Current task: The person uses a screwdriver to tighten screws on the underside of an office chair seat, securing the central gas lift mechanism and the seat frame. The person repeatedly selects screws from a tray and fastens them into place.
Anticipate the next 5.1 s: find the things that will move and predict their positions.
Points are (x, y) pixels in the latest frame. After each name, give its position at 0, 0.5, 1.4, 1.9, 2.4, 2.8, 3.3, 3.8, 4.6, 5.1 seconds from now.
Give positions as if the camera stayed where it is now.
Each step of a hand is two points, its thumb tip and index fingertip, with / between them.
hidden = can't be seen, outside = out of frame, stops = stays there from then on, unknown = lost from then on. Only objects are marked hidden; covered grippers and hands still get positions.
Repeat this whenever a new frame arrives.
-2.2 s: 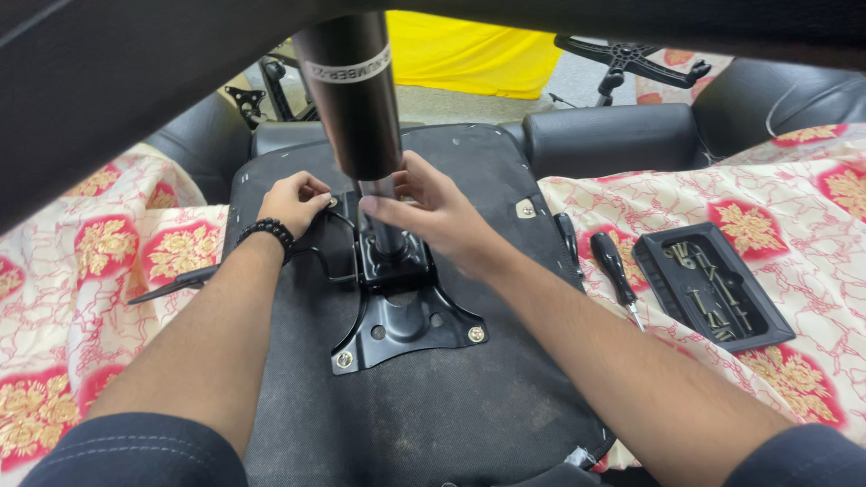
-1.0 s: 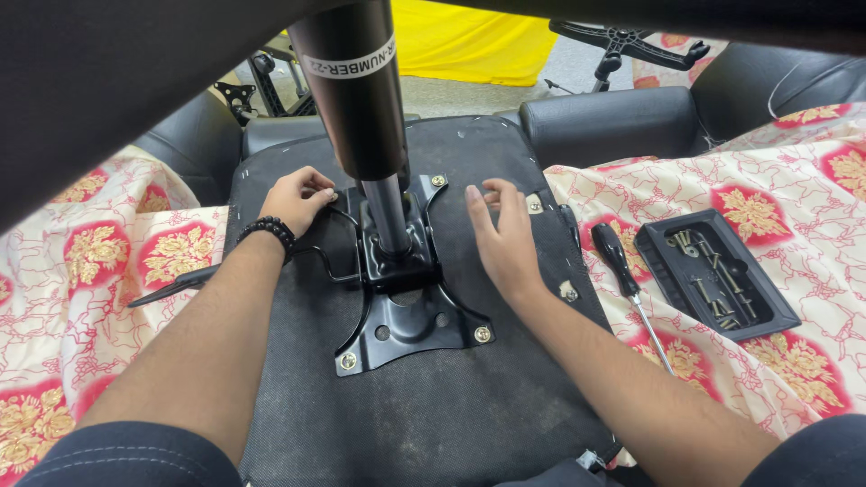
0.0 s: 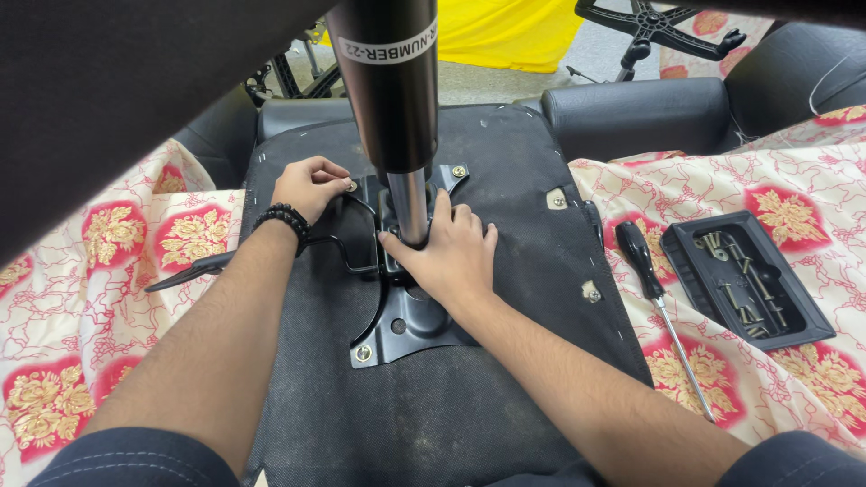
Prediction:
left hand: (345, 183)/(344, 176) (346, 183)/(345, 175) (348, 178)/(348, 173) (346, 174)/(339, 174) (349, 172)/(326, 172) (349, 171)/(334, 175) (352, 166)/(336, 181) (353, 172)/(340, 182) (348, 171)/(331, 173) (349, 174)/(333, 174)

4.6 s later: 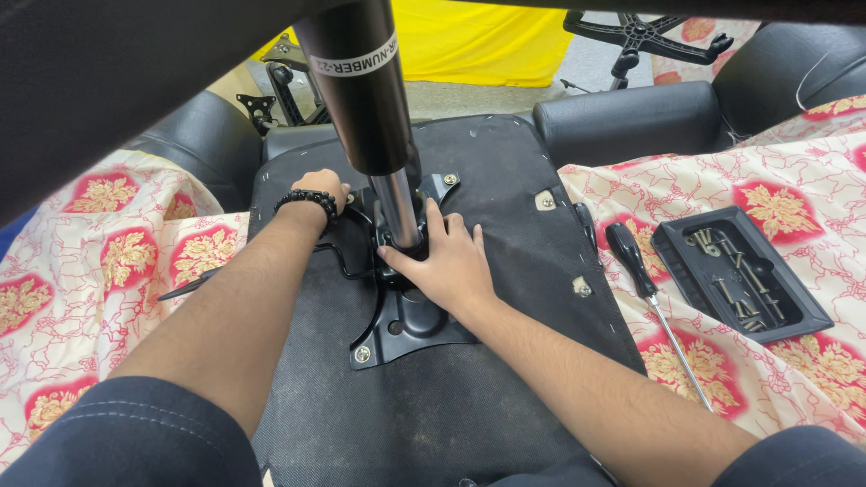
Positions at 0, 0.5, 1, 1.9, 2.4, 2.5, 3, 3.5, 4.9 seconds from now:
long black-handled screwdriver: (652, 302) (652, 302) (652, 302) (642, 293) (559, 131) (533, 124) (506, 62) (406, 104) (316, 112)
left hand: (347, 185)/(332, 189) (349, 189)/(334, 190) (352, 186)/(330, 188) (366, 229)/(361, 219) (374, 225)/(371, 208) (373, 234)/(372, 223) (335, 208)/(331, 196) (350, 148)/(343, 148) (318, 194)/(317, 179)
right hand: (382, 254)/(435, 196) (385, 258)/(437, 200) (412, 266)/(449, 202) (637, 295)/(642, 296) (544, 123)/(535, 133) (517, 119)/(508, 129) (478, 73)/(487, 66) (392, 121)/(397, 118) (322, 79)/(329, 92)

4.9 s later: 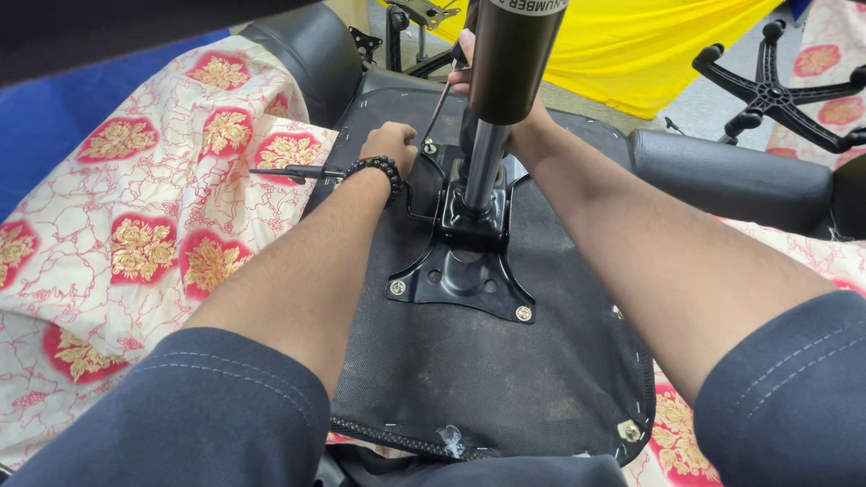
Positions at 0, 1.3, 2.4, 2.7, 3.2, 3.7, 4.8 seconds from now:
long black-handled screwdriver: (453, 70) (454, 63) (430, 61) (431, 64) (431, 61) (429, 62) (431, 54)
left hand: (410, 148)/(414, 134) (433, 133)/(431, 131) (435, 124)/(432, 129) stops
right hand: (467, 41)/(465, 56) (462, 53)/(460, 72) (427, 41)/(433, 21) (419, 52)/(426, 34) (425, 43)/(429, 31) (423, 39)/(442, 37) (420, 46)/(423, 41)

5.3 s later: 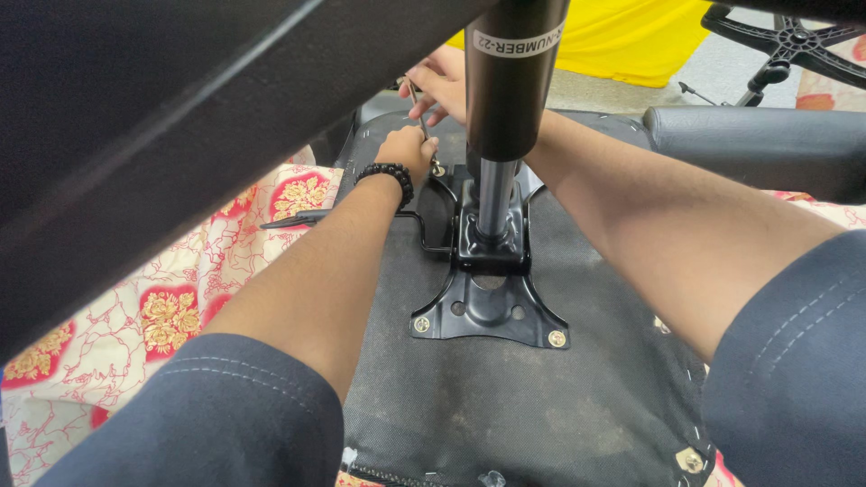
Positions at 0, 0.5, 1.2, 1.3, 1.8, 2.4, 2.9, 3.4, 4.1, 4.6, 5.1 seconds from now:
long black-handled screwdriver: (411, 85) (422, 86) (423, 91) (424, 90) (436, 82) (605, 99) (664, 231) (649, 325) (645, 308) stops
left hand: (434, 142)/(426, 147) (439, 146)/(432, 146) (437, 172)/(436, 163) (437, 171)/(435, 162) (434, 169)/(429, 159) (420, 174)/(418, 167) (432, 243)/(440, 239) (531, 365)/(522, 348) (656, 458)/(654, 433) (784, 465)/(784, 438) (811, 482)/(810, 457)
right hand: (412, 67)/(412, 73) (419, 63)/(416, 66) (409, 75)/(422, 61) (408, 74)/(424, 50) (432, 51)/(434, 56) (617, 82)/(599, 93) (692, 212)/(666, 221) (628, 297)/(652, 303) (818, 351)/(827, 332) outside/(853, 351) (844, 380)/(843, 359)

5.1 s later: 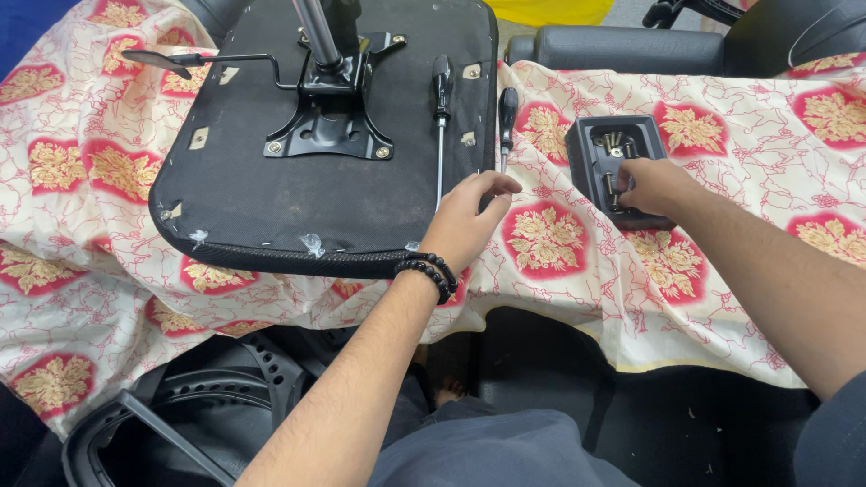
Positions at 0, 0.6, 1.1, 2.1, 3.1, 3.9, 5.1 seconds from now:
small metal screw: hidden (603, 146) (305, 139) hidden (182, 133) stops
left hand: (505, 197)/(516, 189) (465, 173)/(476, 166) (180, 150)/(179, 141) (190, 145)/(175, 136) (182, 139)/(183, 136) (174, 134)/(181, 138) (186, 138)/(178, 129)
right hand: (622, 202)/(624, 187) (597, 134)/(596, 132) (310, 146)/(304, 133) (174, 132)/(184, 124) (183, 132)/(194, 123) (191, 139)/(202, 130) (436, 102)/(464, 99)

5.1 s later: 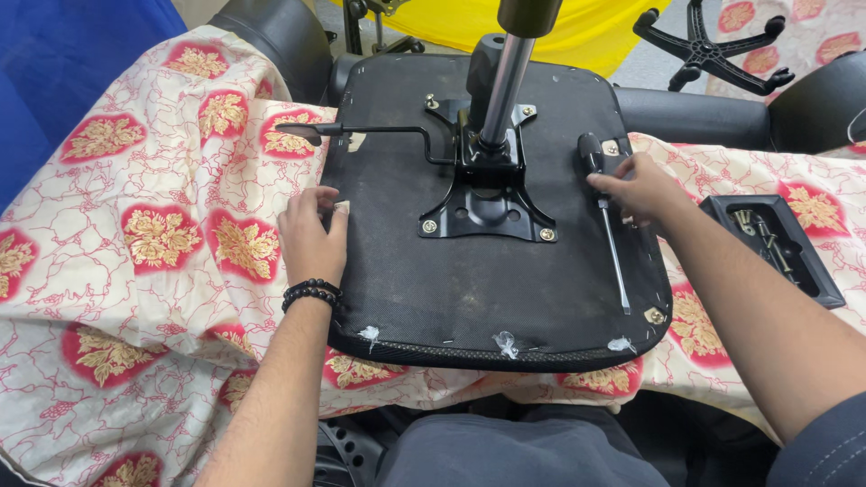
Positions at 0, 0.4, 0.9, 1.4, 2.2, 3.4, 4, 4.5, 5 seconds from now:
long black-handled screwdriver: (602, 206) (591, 184) (437, 149) (387, 127) (376, 113) (312, 90) (305, 93) (329, 84) (314, 85)
left hand: (344, 208)/(333, 197) (341, 212)/(326, 191) (337, 216)/(326, 194) (342, 212)/(335, 197) (343, 208)/(336, 199) (346, 199)/(335, 199) (334, 188)/(334, 175) (345, 163)/(336, 163) (342, 160)/(336, 162)
right hand: (594, 182)/(617, 179) (600, 162)/(598, 168) (439, 139)/(444, 125) (390, 122)/(389, 98) (375, 121)/(368, 97) (282, 103)/(296, 75) (286, 115)/(293, 75) (306, 97)/(304, 78) (298, 96)/(280, 61)

